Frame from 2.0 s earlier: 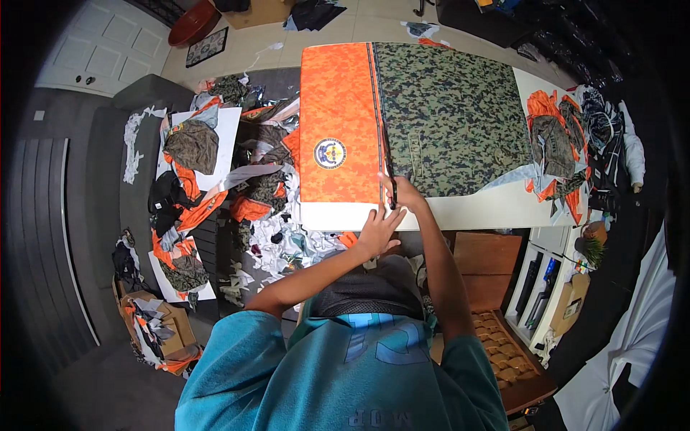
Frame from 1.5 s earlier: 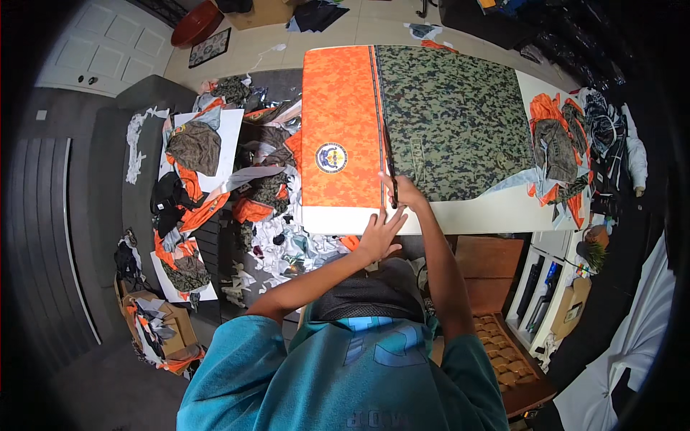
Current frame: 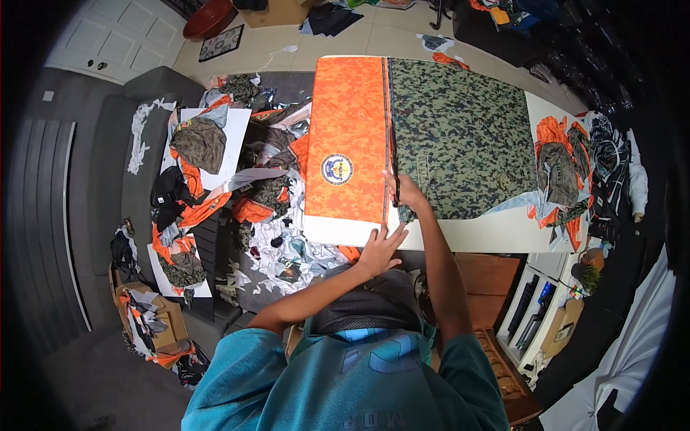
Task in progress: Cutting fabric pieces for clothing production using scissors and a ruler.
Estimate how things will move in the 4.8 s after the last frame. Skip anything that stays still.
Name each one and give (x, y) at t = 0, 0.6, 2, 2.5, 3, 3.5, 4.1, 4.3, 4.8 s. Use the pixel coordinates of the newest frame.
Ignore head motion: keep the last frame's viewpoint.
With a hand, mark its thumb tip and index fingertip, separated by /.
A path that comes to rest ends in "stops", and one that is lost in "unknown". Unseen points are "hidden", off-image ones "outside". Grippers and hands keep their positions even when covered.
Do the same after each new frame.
black tailor scissors: (396, 179) (396, 176) (398, 164) (398, 161) (395, 157) (393, 151) (395, 145) (396, 141) (395, 138)
right hand: (383, 174)/(392, 193) (384, 168)/(392, 189) (385, 154)/(395, 176) (383, 150)/(395, 172) (382, 146)/(391, 167) (379, 140)/(389, 162) (381, 133)/(390, 154) stops

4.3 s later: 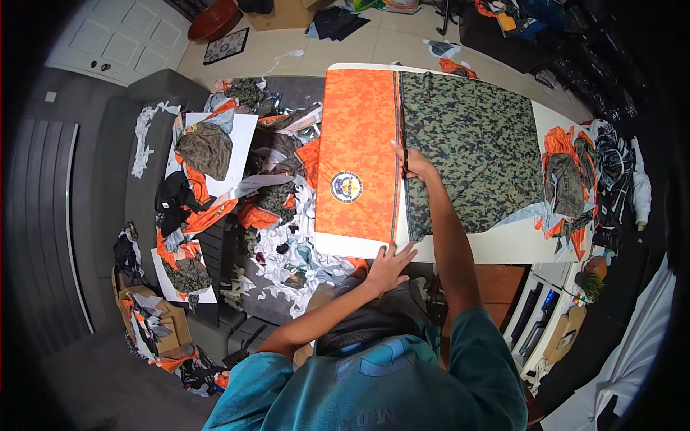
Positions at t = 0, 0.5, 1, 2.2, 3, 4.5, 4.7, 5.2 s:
black tailor scissors: (405, 153) (405, 149) (403, 148) (402, 142) (400, 138) (406, 124) (409, 124) (407, 117)
right hand: (391, 143)/(401, 163) (390, 141)/(401, 162) (388, 143)/(398, 163) (387, 140)/(398, 159) (387, 133)/(398, 153) (390, 120)/(401, 140) (388, 118)/(400, 137) (386, 116)/(400, 134)

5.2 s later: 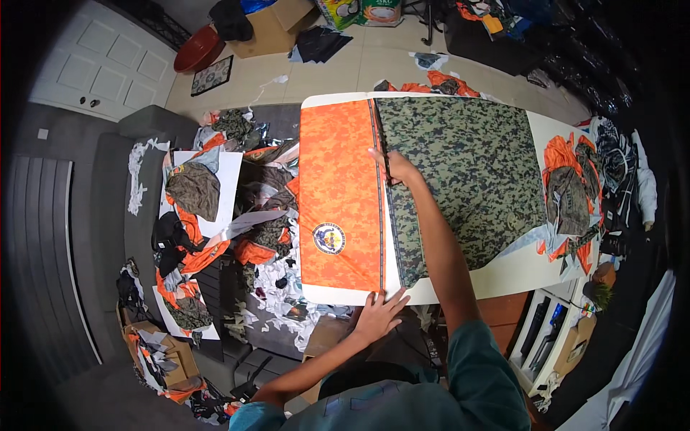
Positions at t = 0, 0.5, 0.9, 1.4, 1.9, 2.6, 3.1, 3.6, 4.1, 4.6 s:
black tailor scissors: (386, 161) (386, 158) (401, 166) (542, 229) (547, 287) (543, 163) (497, 150) (493, 142) stops
orange patterned fabric with badge: (341, 197) (341, 197) (335, 197) (319, 185) (469, 214) (432, 216) (428, 217) (451, 216) (439, 190) (522, 27)
green camouflage fabric: (464, 179) (464, 179) (469, 183) (527, 233) (543, 244) stops
left hand: (400, 318)/(408, 295) (400, 317)/(409, 295) (369, 251)/(367, 230) (332, 217)/(330, 216) (563, 219)/(568, 217) (397, 261)/(394, 243) (418, 253)/(415, 242) (443, 241)/(441, 231) (290, 131)/(298, 116) unknown
right hand: (368, 152)/(385, 170) (371, 153)/(386, 170) (392, 159)/(400, 177) (532, 232)/(535, 241) (531, 291)/(528, 303) (529, 178)/(539, 188) (489, 159)/(496, 158) (472, 244)/(474, 240) (591, 256)/(593, 247) unknown

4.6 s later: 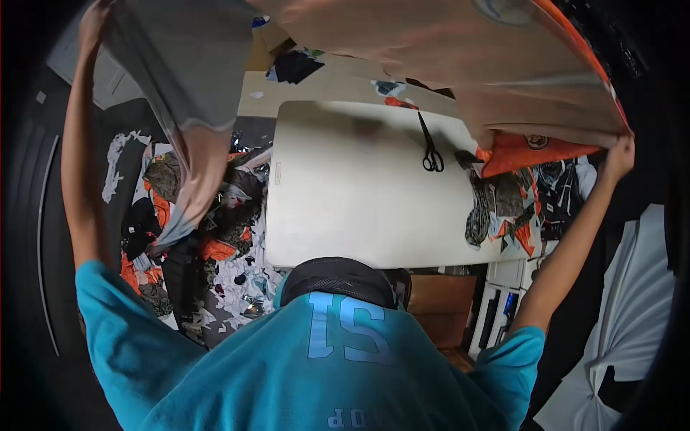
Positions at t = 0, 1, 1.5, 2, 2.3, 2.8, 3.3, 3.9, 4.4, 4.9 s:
black tailor scissors: (429, 147) (429, 147) (429, 147) (464, 118) (482, 131) (509, 153) (431, 242) (425, 258) (439, 243) (465, 151)
orange patterned fabric with badge: (431, 43) (372, 198) (367, 208) (370, 203) (377, 201) (369, 202) (371, 194) (365, 195) (368, 199) (358, 210)
left hand: (112, 10)/outside (209, 203)/(212, 203) (363, 189)/(365, 175) (412, 222)/(412, 196) (407, 214)/(412, 192) (369, 154)/(375, 140) (346, 198)/(348, 182) (312, 264)/(310, 259) (274, 191)/(278, 184) (265, 155)/(266, 154)
right hand: (620, 137)/(619, 130) (426, 269)/(428, 266) (438, 178)/(439, 178) (461, 111)/(464, 116) (476, 149)/(478, 152) (504, 159)/(506, 167) (422, 245)/(426, 241) (422, 261)/(425, 258) (434, 238)/(437, 234) (464, 160)/(465, 155)

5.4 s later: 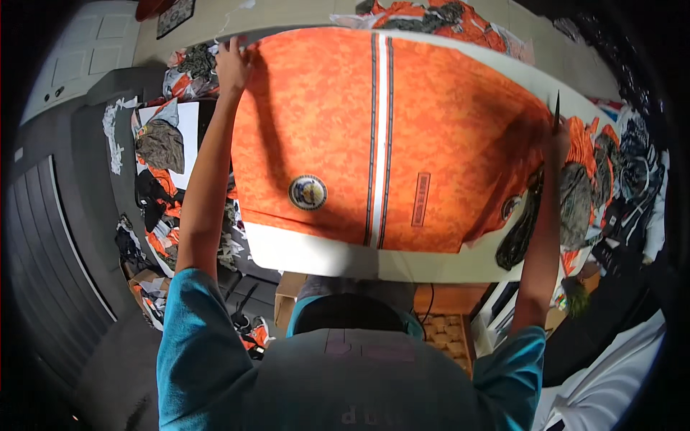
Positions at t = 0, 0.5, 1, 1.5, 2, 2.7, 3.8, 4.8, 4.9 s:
black tailor scissors: (556, 121) (442, 242) (433, 253) (432, 252) (427, 276) (347, 302) (371, 309) (371, 282) (373, 275)
orange patterned fabric with badge: (379, 140) (386, 126) (392, 114) (388, 131) (377, 129) stops
left hand: (258, 52)/(248, 44) (268, 217)/(255, 198) (261, 206)/(258, 202) (269, 235)/(266, 226) (388, 274)/(392, 260) (347, 294)/(355, 294) (372, 286)/(370, 282) (367, 230)/(394, 235) (366, 229)/(395, 235)
right hand: (546, 124)/(551, 123) (431, 240)/(447, 229) (430, 245)/(444, 233) (429, 250)/(442, 236) (416, 270)/(419, 265) (374, 298)/(363, 302) (362, 320)/(361, 312) (365, 296)/(364, 297) (367, 291)/(366, 292)

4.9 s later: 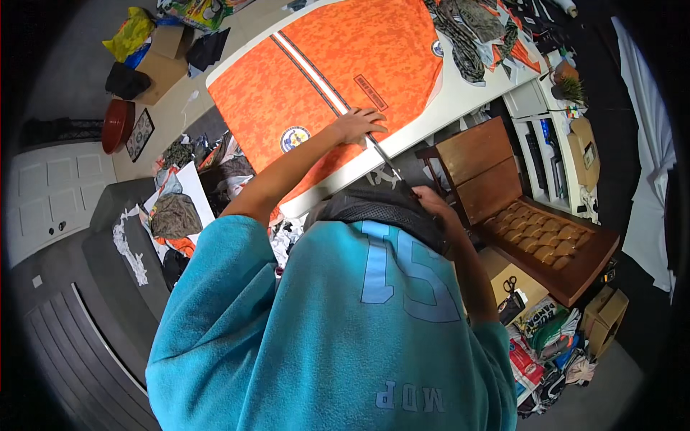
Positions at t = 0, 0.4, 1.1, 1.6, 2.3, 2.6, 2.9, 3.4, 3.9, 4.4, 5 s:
right hand: (406, 198)/(407, 204) (405, 194)/(406, 198) (400, 191)/(403, 196) (396, 185)/(408, 194) (396, 187)/(414, 195) (397, 189)/(412, 198) (400, 191)/(407, 197) (401, 191)/(407, 196) (401, 192)/(408, 196) stops

